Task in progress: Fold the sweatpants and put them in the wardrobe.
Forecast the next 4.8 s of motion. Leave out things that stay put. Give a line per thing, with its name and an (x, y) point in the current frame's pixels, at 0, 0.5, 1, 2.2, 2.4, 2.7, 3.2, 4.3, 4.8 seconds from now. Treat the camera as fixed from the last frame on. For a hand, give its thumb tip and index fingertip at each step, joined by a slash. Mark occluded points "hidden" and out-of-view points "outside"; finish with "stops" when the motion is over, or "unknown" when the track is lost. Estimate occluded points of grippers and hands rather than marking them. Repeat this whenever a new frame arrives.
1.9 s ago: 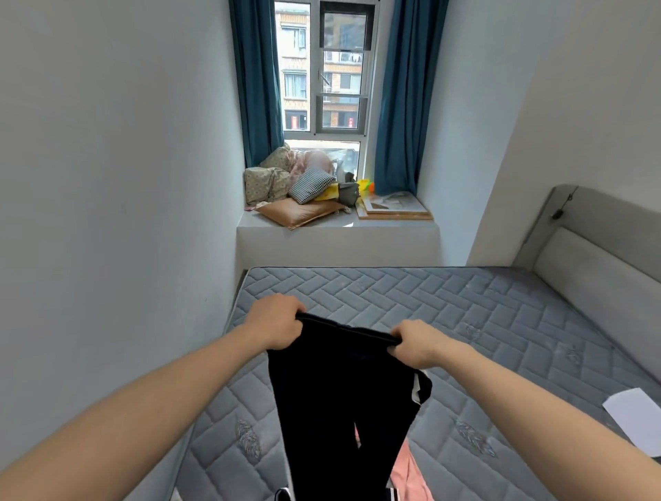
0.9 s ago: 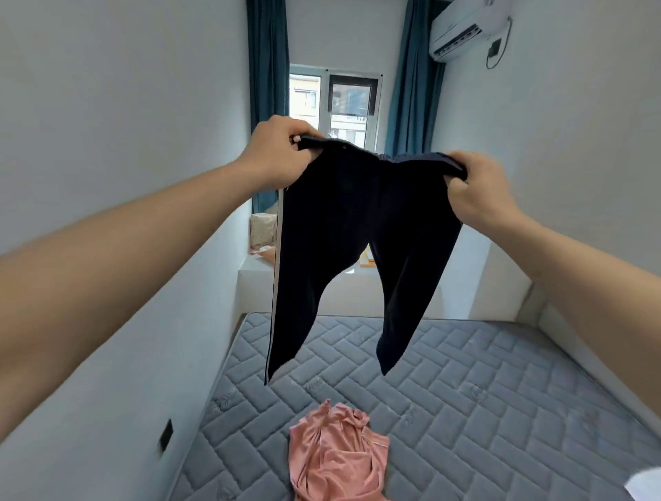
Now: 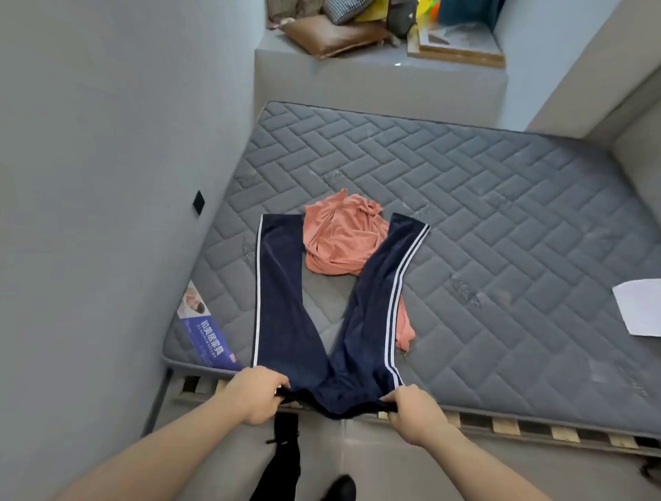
navy sweatpants with white stripes: (341, 346) (343, 358) (372, 341) (352, 318) (350, 316) (356, 298) (373, 309) (390, 269) (383, 281)
left hand: (280, 394)/(292, 385) (296, 393)/(309, 397) (382, 394)/(397, 391) (308, 287)/(287, 287) (298, 285)/(290, 286) (322, 258)/(318, 261) (378, 283)/(378, 279) (394, 199)/(404, 190) (394, 247)/(387, 243)
right hand: (395, 414)/(373, 402) (393, 449)/(380, 436) (390, 408)/(406, 383) (340, 353)/(349, 341) (331, 343)/(337, 340) (355, 336)/(360, 335) (390, 333)/(395, 323) (418, 237)/(416, 247) (411, 253)/(412, 247)

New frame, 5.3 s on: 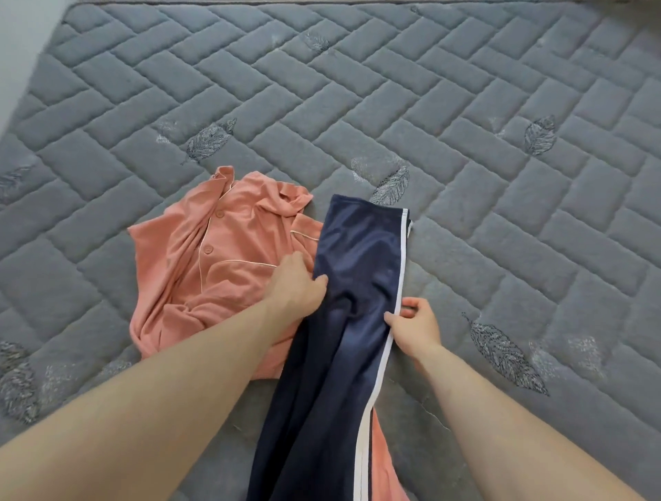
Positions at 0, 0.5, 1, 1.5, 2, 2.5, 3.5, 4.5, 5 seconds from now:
navy sweatpants with white stripes: (333, 367) (341, 348) (332, 375) (370, 380) outside outside outside outside outside
left hand: (324, 274)/(310, 273) (367, 225)/(330, 217) (366, 189)/(364, 196) outside unknown
right hand: (386, 316)/(398, 306) (377, 312)/(395, 304) (412, 280)/(400, 298) (485, 9)/(495, 1) outside outside outside (365, 439)/(372, 416) outside

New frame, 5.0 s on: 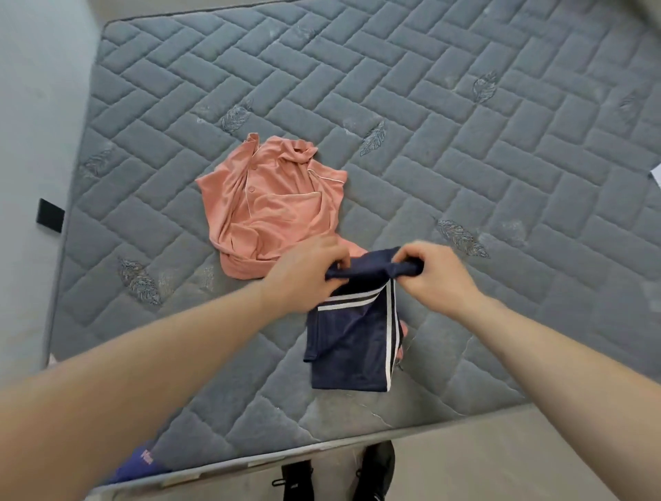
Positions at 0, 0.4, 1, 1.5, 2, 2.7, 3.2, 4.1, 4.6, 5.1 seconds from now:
navy sweatpants with white stripes: (354, 318) (353, 335) (360, 347) (363, 388) outside hidden hidden hidden hidden hidden
left hand: (340, 275)/(340, 266) (322, 387)/(335, 377) (346, 318)/(342, 291) (328, 352)/(328, 352) outside unknown
right hand: (400, 276)/(394, 268) (382, 398)/(376, 384) (357, 367)/(370, 382) (387, 404)/(388, 402) outside unknown

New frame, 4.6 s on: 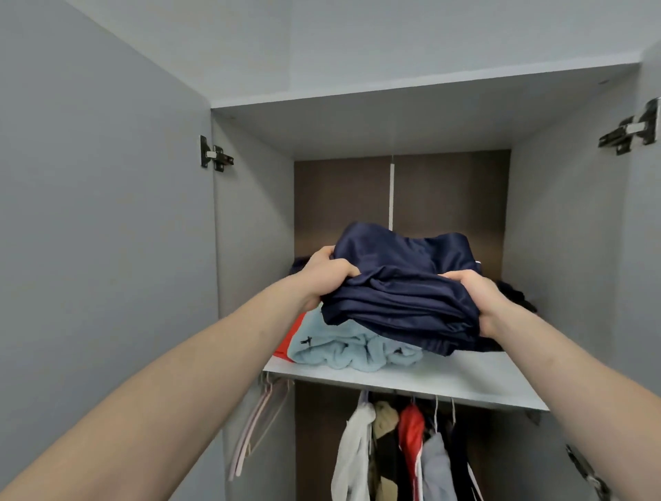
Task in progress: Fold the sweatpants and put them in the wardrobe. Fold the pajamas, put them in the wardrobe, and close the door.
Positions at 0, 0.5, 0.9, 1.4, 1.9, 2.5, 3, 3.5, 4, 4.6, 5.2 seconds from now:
navy sweatpants with white stripes: (403, 287) (375, 247) (335, 247) (325, 265) (316, 263) hidden hidden hidden hidden hidden hidden
left hand: (358, 275)/(355, 254) (343, 242)/(339, 237) (304, 236)/(305, 232) (306, 253)/(301, 248) (289, 271)/(290, 260) outside unknown
right hand: (433, 280)/(433, 281) (407, 241)/(404, 239) (360, 240)/(363, 242) (343, 258)/(367, 253) (324, 259)/(324, 254) outside unknown

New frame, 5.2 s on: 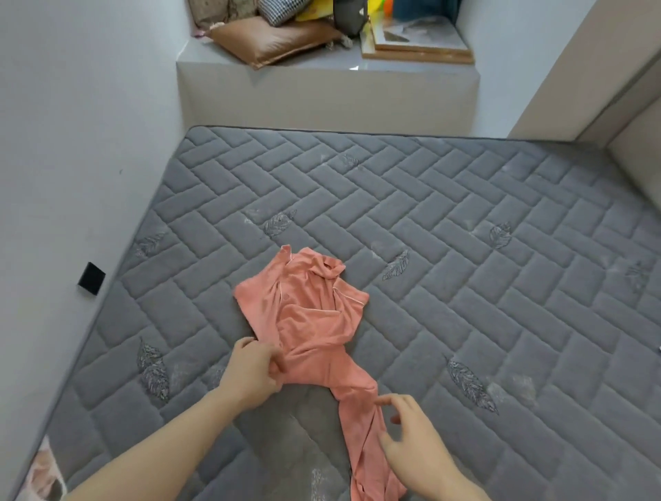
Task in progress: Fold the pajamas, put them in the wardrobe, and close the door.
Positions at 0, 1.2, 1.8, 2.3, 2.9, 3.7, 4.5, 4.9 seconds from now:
pink pajama top: (305, 325) (375, 420) (540, 382) (409, 410) hidden outside outside (255, 377)
left hand: (267, 379)/(282, 374) (168, 362)/(162, 430) (340, 345)/(379, 367) unknown

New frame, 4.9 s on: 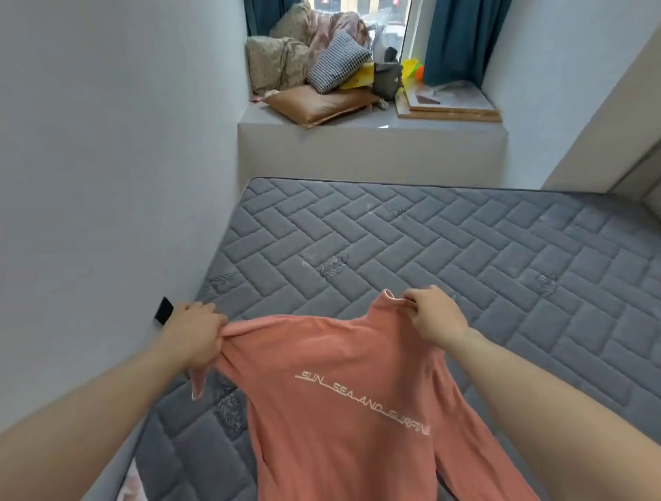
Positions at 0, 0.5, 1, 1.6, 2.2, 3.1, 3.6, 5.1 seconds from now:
pink pajama top: (346, 413) (341, 422) (341, 419) (339, 417) (360, 445) (355, 460) (345, 469) (343, 453)
left hand: (221, 331)/(222, 326) (263, 436)/(247, 424) (249, 326)/(220, 351) (250, 313)/(247, 312) (305, 476)/(305, 484) (311, 499)/(307, 457) outside/(289, 499) (312, 382)/(305, 371)
right hand: (401, 307)/(402, 307) (408, 471)/(417, 450) (339, 433)/(348, 406) (345, 432)/(350, 410) (463, 482)/(480, 457) (414, 454)/(408, 446) outside (386, 394)/(404, 381)

